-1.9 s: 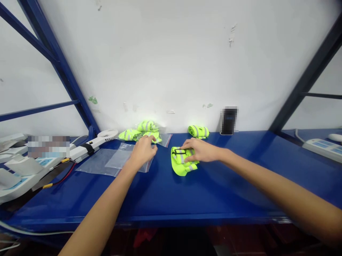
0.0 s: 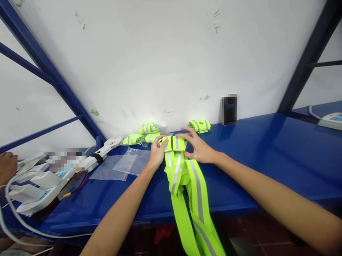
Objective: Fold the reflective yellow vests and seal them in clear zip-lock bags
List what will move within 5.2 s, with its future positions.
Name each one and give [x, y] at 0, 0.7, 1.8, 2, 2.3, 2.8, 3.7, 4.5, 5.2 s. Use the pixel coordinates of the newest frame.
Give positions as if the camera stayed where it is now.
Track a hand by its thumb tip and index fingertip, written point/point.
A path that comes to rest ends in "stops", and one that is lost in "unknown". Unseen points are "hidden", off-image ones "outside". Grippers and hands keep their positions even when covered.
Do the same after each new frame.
reflective yellow strap vest: [187, 191] [195, 202] [194, 201] stops
left hand: [170, 140]/[167, 137] [169, 139]/[170, 139] [177, 145]/[177, 141] [178, 146]/[178, 142] [178, 146]/[180, 144] [179, 147]/[178, 143] [182, 149]/[178, 141] [178, 144]/[178, 143] [185, 153]/[184, 145]
right hand: [183, 153]/[176, 135] [181, 145]/[179, 144] [180, 144]/[178, 142] [184, 143]/[182, 137] [186, 143]/[183, 138] [185, 143]/[182, 138] [183, 146]/[184, 129] [182, 140]/[178, 130] [184, 142]/[179, 138]

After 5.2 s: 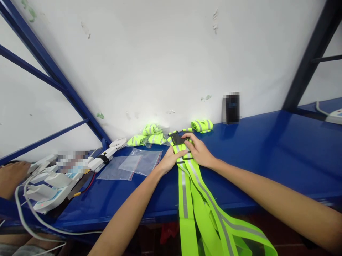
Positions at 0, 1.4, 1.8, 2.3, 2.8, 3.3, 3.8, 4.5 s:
reflective yellow strap vest: [198, 198] [195, 198] [196, 197] [195, 190] [195, 191] [195, 189] [194, 192] [192, 189]
left hand: [188, 153]/[187, 145] [179, 147]/[178, 142] [181, 150]/[179, 143] [185, 147]/[186, 143] [185, 150]/[183, 146] [184, 146]/[187, 147] [185, 150]/[180, 145] [178, 146]/[176, 144]
right hand: [186, 142]/[182, 138] [182, 147]/[181, 141] [186, 149]/[181, 136] [186, 141]/[186, 128] [187, 141]/[189, 127] [187, 142]/[191, 134] [186, 150]/[186, 147] [180, 145]/[183, 137]

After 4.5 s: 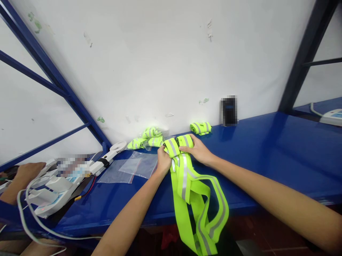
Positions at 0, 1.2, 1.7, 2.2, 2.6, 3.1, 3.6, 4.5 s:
reflective yellow strap vest: [191, 191] [198, 188] [190, 186] [192, 185] [187, 180] [188, 177] [186, 166] [185, 166]
left hand: [178, 148]/[176, 147] [174, 147]/[178, 140] [179, 147]/[175, 138] [181, 146]/[176, 138] [178, 148]/[173, 141] [169, 148]/[174, 141] [179, 147]/[178, 142] [175, 143]/[179, 142]
right hand: [179, 148]/[182, 139] [183, 142]/[184, 139] [183, 151]/[184, 136] [183, 152]/[188, 128] [186, 148]/[181, 138] [185, 146]/[182, 143] [187, 150]/[183, 133] [184, 154]/[182, 134]

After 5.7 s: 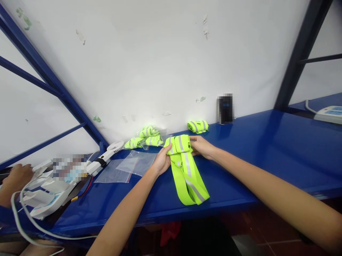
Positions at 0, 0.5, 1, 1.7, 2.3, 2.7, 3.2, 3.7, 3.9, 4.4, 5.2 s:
reflective yellow strap vest: [184, 166] [182, 162] [177, 157] [179, 159] [182, 158] [180, 155] [174, 150] [175, 148] [174, 146] [172, 143] [179, 148]
left hand: [172, 144]/[178, 142] [171, 142]/[173, 140] [171, 146]/[166, 137] [174, 153]/[170, 143] [172, 142]/[181, 143] [174, 146]/[173, 137] [170, 148]/[161, 133] [172, 146]/[162, 134] [173, 147]/[163, 137] [171, 148]/[164, 138] [175, 155]/[172, 142]
right hand: [185, 146]/[181, 141] [187, 136]/[182, 137] [182, 141]/[180, 137] [184, 152]/[176, 142] [185, 148]/[177, 142] [186, 149]/[175, 139] [181, 143]/[176, 138] [182, 145]/[177, 140] [184, 145]/[176, 138] [177, 150]/[178, 130] [179, 145]/[177, 135]

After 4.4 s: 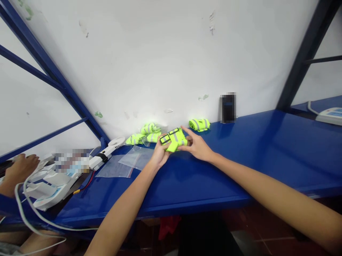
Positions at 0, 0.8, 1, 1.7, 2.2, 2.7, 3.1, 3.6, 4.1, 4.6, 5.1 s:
reflective yellow strap vest: [174, 140] [180, 145] [180, 146] [181, 146] [180, 147] [188, 143] [182, 150] [191, 144] [187, 145] stops
clear zip-lock bag: [137, 158] [137, 158] [137, 158] [137, 158] [145, 160] [163, 153] [161, 153] [166, 150] [166, 151] [164, 151] [166, 150]
left hand: [173, 144]/[166, 135] [177, 152]/[174, 139] [178, 145]/[175, 138] [176, 139]/[178, 138] [160, 161]/[154, 164] [177, 143]/[176, 149] [174, 140]/[176, 144] [188, 155]/[185, 136] [190, 160]/[184, 134] [186, 159]/[184, 137] [188, 156]/[184, 136]
right hand: [178, 147]/[180, 127] [181, 142]/[179, 132] [181, 142]/[176, 137] [179, 137]/[180, 136] [179, 138]/[182, 139] [187, 134]/[190, 135] [181, 141]/[184, 141] [189, 135]/[192, 136] [184, 136]/[187, 137] [183, 139]/[185, 139] [183, 137]/[187, 136]

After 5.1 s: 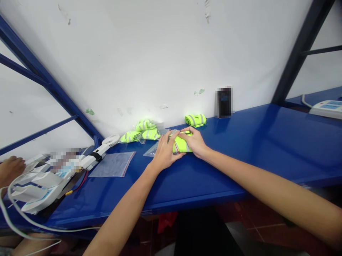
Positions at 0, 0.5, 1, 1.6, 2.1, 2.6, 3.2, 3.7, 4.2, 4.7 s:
reflective yellow strap vest: [181, 143] [178, 144] [174, 146] [161, 149] [162, 159] [172, 171] stops
clear zip-lock bag: [160, 147] [161, 148] [162, 148] [164, 149] [164, 158] [170, 170] stops
left hand: [183, 153]/[179, 132] [185, 156]/[177, 133] [183, 155]/[177, 135] [191, 158]/[186, 135] [160, 133]/[164, 132] [173, 145]/[173, 146] [172, 148]/[172, 141] [168, 148]/[174, 144] [167, 148]/[174, 144] [169, 149]/[174, 148]
right hand: [179, 133]/[182, 132] [178, 134]/[180, 134] [178, 139]/[177, 138] [176, 146]/[174, 147] [172, 148]/[168, 147] [174, 144]/[176, 147] [177, 149]/[176, 150] [178, 148]/[177, 148] [176, 146]/[174, 146] [175, 146]/[173, 147]

